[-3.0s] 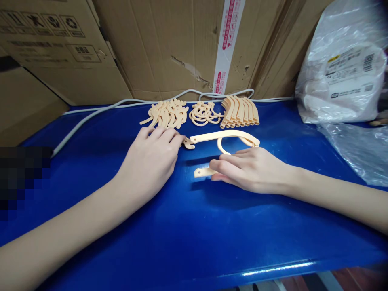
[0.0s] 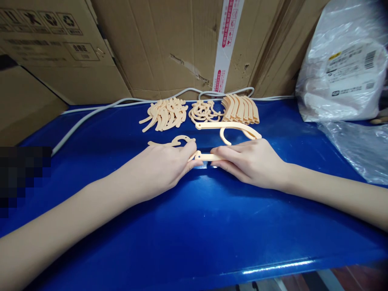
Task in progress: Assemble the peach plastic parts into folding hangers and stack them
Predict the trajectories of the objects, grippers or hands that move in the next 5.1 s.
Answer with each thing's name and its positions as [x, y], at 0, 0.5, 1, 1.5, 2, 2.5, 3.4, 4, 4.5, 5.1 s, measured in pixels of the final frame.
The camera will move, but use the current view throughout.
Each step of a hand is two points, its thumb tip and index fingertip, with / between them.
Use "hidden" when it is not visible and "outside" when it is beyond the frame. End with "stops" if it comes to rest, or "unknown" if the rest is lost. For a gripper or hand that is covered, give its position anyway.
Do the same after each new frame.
peach folding hanger body with hook: [236, 137] [232, 142] [233, 143] [233, 142] [234, 142] [233, 142] [232, 143] [232, 142] [231, 142] [225, 140]
left hand: [197, 162]/[185, 163] [198, 160]/[182, 164] [200, 163]/[185, 166] [198, 161]/[185, 167] [196, 160]/[185, 168] [195, 161]/[184, 168] [194, 164]/[183, 171] [197, 161]/[189, 162] [199, 166]/[191, 168] [195, 156]/[187, 159]
right hand: [215, 162]/[219, 161] [213, 165]/[219, 164] [215, 166]/[218, 166] [214, 165]/[219, 165] [215, 165]/[219, 165] [214, 166]/[220, 166] [213, 167]/[217, 166] [213, 165]/[213, 162] [216, 168]/[210, 163] [233, 126]/[231, 131]

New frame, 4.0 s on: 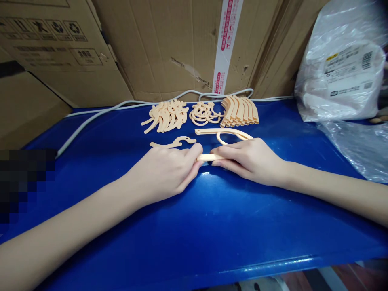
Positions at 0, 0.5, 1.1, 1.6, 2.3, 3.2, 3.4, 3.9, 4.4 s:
peach folding hanger body with hook: [232, 141] [231, 141] [226, 139] [225, 141] [223, 148] stops
small peach curved hanger extension: hidden hidden hidden hidden [191, 176] [204, 165] [204, 165] [206, 168] [205, 172]
left hand: [199, 160]/[191, 161] [201, 165]/[193, 167] [197, 155]/[190, 158] [193, 159]/[188, 163] [188, 176]/[192, 182] [189, 162]/[196, 178] [194, 164]/[198, 179] [213, 185]/[205, 164] [208, 178]/[206, 173]
right hand: [215, 164]/[214, 162] [217, 166]/[211, 162] [233, 126]/[231, 131] [225, 132]/[220, 138] [226, 136]/[219, 139] [224, 136]/[222, 140] stops

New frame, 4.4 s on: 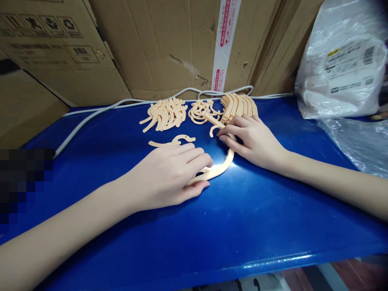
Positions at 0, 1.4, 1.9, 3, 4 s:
peach folding hanger body with hook: [221, 147] [218, 154] [218, 159] [217, 160] [205, 161]
small peach curved hanger extension: [203, 171] [208, 162] [210, 168] hidden [185, 159]
small peach curved hanger extension: [172, 142] [172, 142] [172, 142] [172, 142] [252, 115]
left hand: [206, 177]/[204, 172] [206, 167]/[206, 164] [208, 174]/[212, 172] [209, 178]/[217, 173] [201, 159]/[164, 178]
right hand: [222, 137]/[218, 137] [223, 150]/[214, 153] [222, 152]/[212, 156] [192, 136]/[197, 133] [246, 104]/[243, 106]

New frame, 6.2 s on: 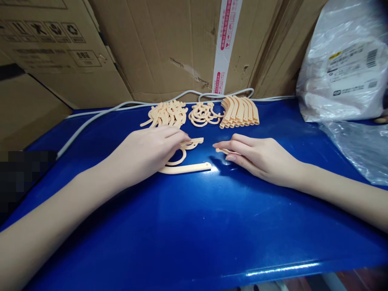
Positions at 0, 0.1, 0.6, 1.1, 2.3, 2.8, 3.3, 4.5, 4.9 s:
peach folding hanger body with hook: [176, 158] [177, 159] [180, 160] [182, 158] [185, 154] [186, 154] [186, 155] stops
small peach curved hanger extension: [229, 152] [230, 152] [227, 151] [225, 152] [232, 153] [233, 154] [234, 158] [234, 164] [233, 165]
left hand: [179, 146]/[187, 145] [188, 151]/[191, 147] [201, 175]/[195, 164] [205, 167]/[201, 166] [209, 165]/[209, 161] [210, 165]/[209, 160] [209, 168]/[206, 166] [210, 171]/[208, 170] [211, 171]/[209, 170]
right hand: [227, 157]/[214, 148] [227, 157]/[215, 148] [225, 156]/[217, 151] [225, 154]/[215, 152] [219, 161]/[214, 162] [220, 160]/[213, 163] [222, 162]/[214, 168] [223, 167]/[219, 163] [223, 168]/[217, 162]

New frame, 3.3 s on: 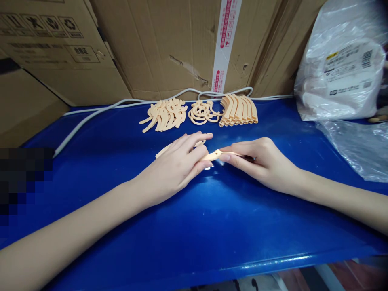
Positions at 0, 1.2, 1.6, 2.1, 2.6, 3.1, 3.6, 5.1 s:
peach folding hanger body with hook: [187, 151] [188, 153] [188, 154] [188, 154] [188, 154] [189, 155] [189, 155] [191, 159]
small peach curved hanger extension: [235, 154] [234, 160] [234, 161] [235, 161] [234, 162] [236, 162] [236, 164] [228, 162]
left hand: [210, 163]/[207, 163] [211, 166]/[209, 166] [212, 167]/[210, 166] [212, 167]/[208, 168] [212, 168]/[207, 168] [213, 168]/[208, 168] [212, 169]/[209, 170] [202, 158]/[196, 150]
right hand: [223, 158]/[214, 164] [224, 162]/[219, 159] [224, 164]/[217, 158] [222, 163]/[216, 158] [221, 164]/[217, 158] [220, 165]/[216, 165] [221, 165]/[216, 163] [233, 171]/[226, 172]

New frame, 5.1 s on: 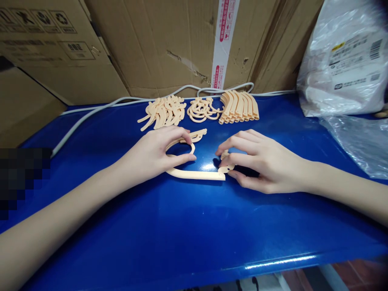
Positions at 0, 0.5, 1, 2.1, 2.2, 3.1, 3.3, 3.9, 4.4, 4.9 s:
peach folding hanger body with hook: [187, 158] [183, 161] [185, 165] [189, 164] [189, 164] [191, 161] [192, 161] [193, 161] [196, 159] [213, 162]
small peach curved hanger extension: [195, 137] [188, 133] [185, 135] [195, 141] [195, 140] [202, 146] [203, 146] [205, 148] [203, 142] [193, 165]
small peach curved hanger extension: [226, 161] [214, 161] [205, 174] [201, 176] [201, 176] [204, 165] [205, 165] [206, 164] [211, 156] [200, 150]
left hand: [199, 157]/[192, 148] [193, 151]/[185, 138] [196, 153]/[185, 140] [199, 160]/[195, 144] [199, 159]/[194, 143] [199, 159]/[199, 150] [199, 160]/[199, 149] [196, 146]/[203, 146] [180, 144]/[195, 139] [207, 181]/[205, 131]
right hand: [231, 171]/[223, 171] [225, 184]/[219, 181] [225, 199]/[213, 193] [233, 188]/[208, 194] [234, 188]/[209, 195] [221, 170]/[213, 171] [221, 170]/[212, 170] [222, 168]/[214, 168] [224, 162]/[219, 159] [217, 189]/[206, 150]

